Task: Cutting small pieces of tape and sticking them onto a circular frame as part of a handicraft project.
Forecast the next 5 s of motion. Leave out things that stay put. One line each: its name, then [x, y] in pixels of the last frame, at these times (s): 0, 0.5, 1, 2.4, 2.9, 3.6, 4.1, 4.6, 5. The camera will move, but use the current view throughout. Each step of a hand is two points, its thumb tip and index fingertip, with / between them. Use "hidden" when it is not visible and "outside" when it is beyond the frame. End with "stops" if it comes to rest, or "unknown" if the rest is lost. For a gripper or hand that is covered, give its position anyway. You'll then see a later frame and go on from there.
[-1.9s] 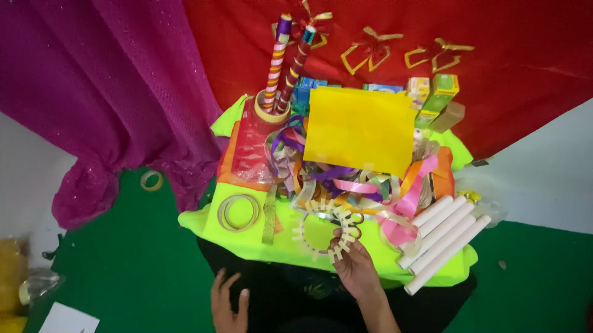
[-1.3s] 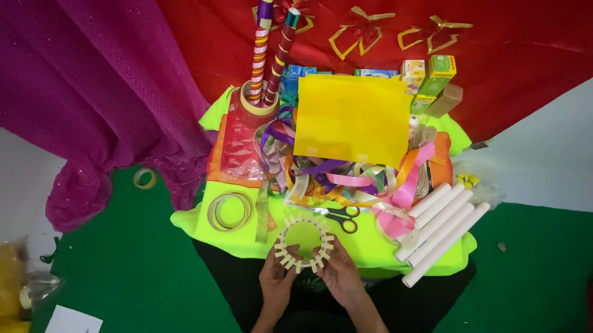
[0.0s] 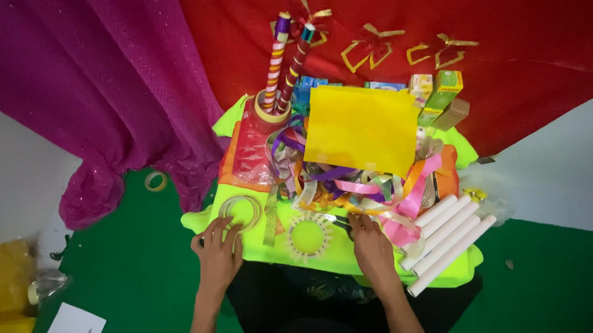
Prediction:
yellow tape roll: [241, 213] [293, 263] [311, 263] [314, 282] [315, 283] [314, 279] stops
black-handled scissors: [337, 221] [347, 223] [347, 223] [343, 221] [374, 249] [360, 297] stops
left hand: [238, 237]/[239, 224] [308, 290]/[303, 282] [325, 291]/[318, 286] [320, 276]/[327, 270] [319, 276]/[327, 275] [325, 276]/[330, 283] stops
right hand: [353, 236]/[352, 215] [318, 282]/[318, 258] [329, 280]/[331, 271] [357, 235]/[357, 214] [389, 275]/[394, 254] outside/[358, 308] [371, 331]/[354, 306] stops

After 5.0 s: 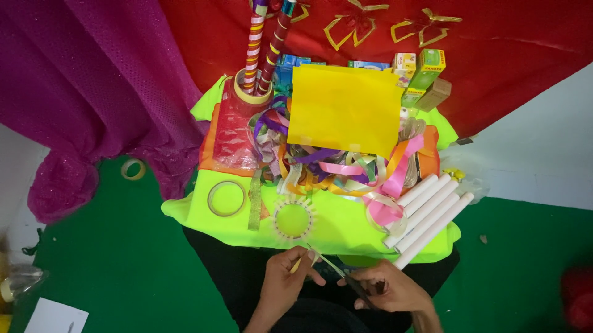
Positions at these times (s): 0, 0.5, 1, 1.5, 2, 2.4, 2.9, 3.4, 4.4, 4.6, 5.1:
yellow tape roll: [298, 264] [298, 265] [274, 247] [278, 243] [265, 238] [271, 241] [271, 242] [249, 240] [285, 257] [316, 275] [321, 274]
black-handled scissors: [347, 277] [346, 278] [345, 277] [340, 277] [347, 218] stops
left hand: [312, 256]/[320, 262] [312, 258]/[320, 264] [295, 252]/[294, 238] [297, 249]/[292, 233] [286, 240]/[279, 230] [293, 241]/[284, 229] [294, 244]/[285, 230] [264, 234]/[261, 229] [284, 270]/[292, 244] [313, 289]/[325, 264] [326, 276]/[332, 270]
right hand: [357, 307]/[342, 287] [358, 307]/[347, 292] [363, 303]/[348, 272] [358, 303]/[347, 275] [355, 239]/[363, 227] [321, 253]/[319, 238] [309, 238]/[310, 235] [304, 232]/[306, 233] [313, 248]/[307, 232] [328, 277]/[327, 259] [334, 272]/[333, 262]

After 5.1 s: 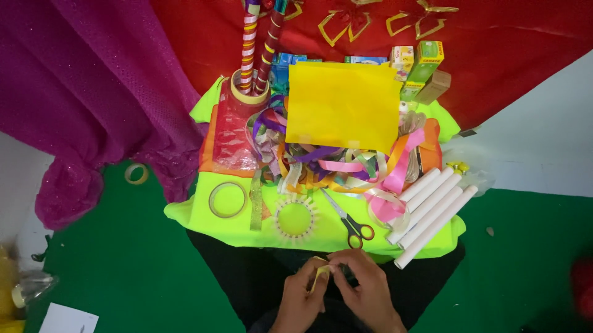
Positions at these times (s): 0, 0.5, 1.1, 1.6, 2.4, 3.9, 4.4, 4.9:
yellow tape roll: [320, 276] [317, 272] [311, 270] [309, 268] [305, 267] [286, 249] [257, 204] [261, 206]
black-handled scissors: [347, 219] [349, 221] [361, 250] [353, 287] [351, 284] [344, 282] stops
left hand: [325, 277]/[331, 272] [325, 267]/[329, 271] [319, 265]/[325, 266] [317, 264]/[326, 267] [316, 264]/[322, 269] [303, 256]/[299, 244] [271, 211]/[258, 198] [270, 213]/[258, 201]
right hand: [333, 273]/[332, 263] [358, 239]/[362, 212] [366, 278]/[367, 257] [363, 322]/[347, 291] [362, 312]/[345, 289] [362, 308]/[345, 275] [355, 303]/[341, 270] [358, 305]/[343, 271]

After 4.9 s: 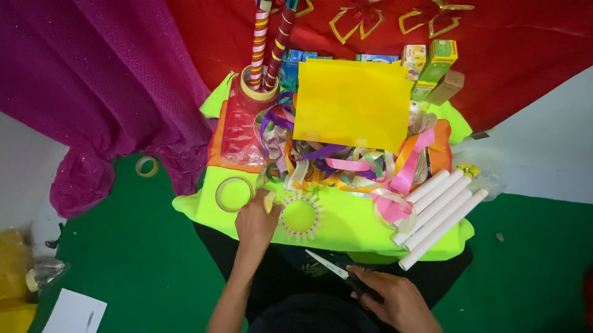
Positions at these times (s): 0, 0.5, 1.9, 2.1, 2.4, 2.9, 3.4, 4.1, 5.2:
cardboard ring with tape tabs: [300, 216] [300, 216] [300, 216] [300, 216] [299, 214] [299, 214] [298, 229] [301, 221] [299, 221]
yellow tape roll: [269, 202] [269, 201] [231, 227] [234, 227] [235, 228] [237, 229] [229, 230] [229, 228] [264, 250]
black-handled scissors: [348, 277] [356, 261] [343, 218] stops
left hand: [277, 209]/[266, 196] [277, 208]/[265, 196] [244, 223]/[237, 216] [248, 224]/[241, 217] [249, 223]/[242, 218] [251, 224]/[243, 219] [243, 227]/[238, 219] [243, 224]/[239, 218] [258, 247]/[265, 227]
right hand: [362, 303]/[348, 269] [362, 287]/[360, 263] [306, 236]/[305, 228] [306, 237]/[303, 228] [308, 237]/[309, 231] [307, 237]/[305, 232] [307, 245]/[309, 234] [316, 207]/[314, 208] [320, 244]/[313, 231]

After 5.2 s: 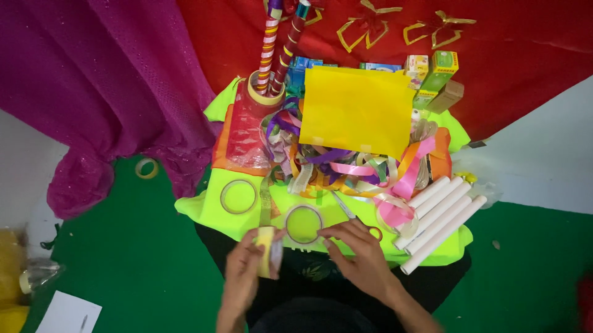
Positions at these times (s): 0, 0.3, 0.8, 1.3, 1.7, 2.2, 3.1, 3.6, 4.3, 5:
yellow tape roll: [269, 253] [302, 265] [315, 263] [311, 259] [320, 264] [318, 263] [317, 265] stops
black-handled scissors: [354, 218] [354, 218] [354, 218] [354, 218] [354, 218] [358, 219] [366, 288] [361, 288] stops
left hand: [263, 249]/[270, 230] [304, 265]/[308, 241] [321, 268]/[319, 245] [321, 264]/[325, 255] [328, 265]/[334, 261] [325, 262]/[331, 263] [325, 263]/[335, 264] [325, 265]/[332, 272] stops
right hand: [326, 246]/[319, 234] [311, 251]/[307, 236] [324, 253]/[323, 248] [329, 258]/[326, 248] [339, 261]/[335, 248] [367, 244]/[373, 224] [368, 321]/[357, 293] [365, 320]/[349, 291] [363, 320]/[348, 293] [361, 316]/[351, 299]

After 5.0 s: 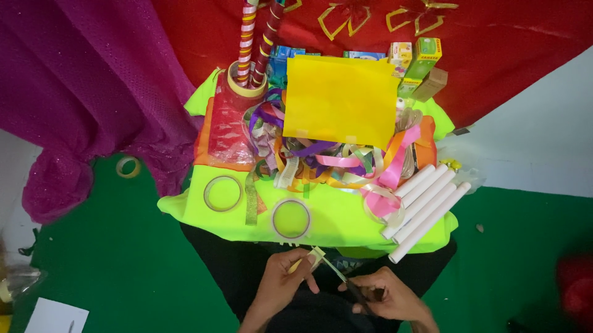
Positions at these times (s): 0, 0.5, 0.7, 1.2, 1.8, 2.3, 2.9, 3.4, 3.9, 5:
yellow tape roll: [303, 262] [300, 263] [282, 252] [276, 251] [250, 232] [249, 229] [245, 246] [255, 256] [235, 253] [230, 257]
black-handled scissors: [347, 282] [348, 281] [350, 279] [338, 280] [334, 273] [333, 276] [343, 249] [323, 203] [303, 193] [283, 198]
left hand: [311, 260]/[319, 268] [309, 262]/[317, 267] [294, 251]/[301, 242] [295, 262]/[294, 236] [268, 232]/[255, 224] [265, 229]/[250, 224] [240, 242]/[250, 226] [252, 258]/[259, 232] [231, 256]/[240, 233] [225, 258]/[234, 236]
right hand: [352, 310]/[342, 292] [354, 308]/[344, 290] [358, 304]/[348, 279] [354, 303]/[340, 274] [348, 298]/[339, 268] [342, 300]/[334, 271] [341, 278]/[343, 255] [323, 228]/[326, 205] [310, 215]/[314, 199] [306, 205]/[293, 187]

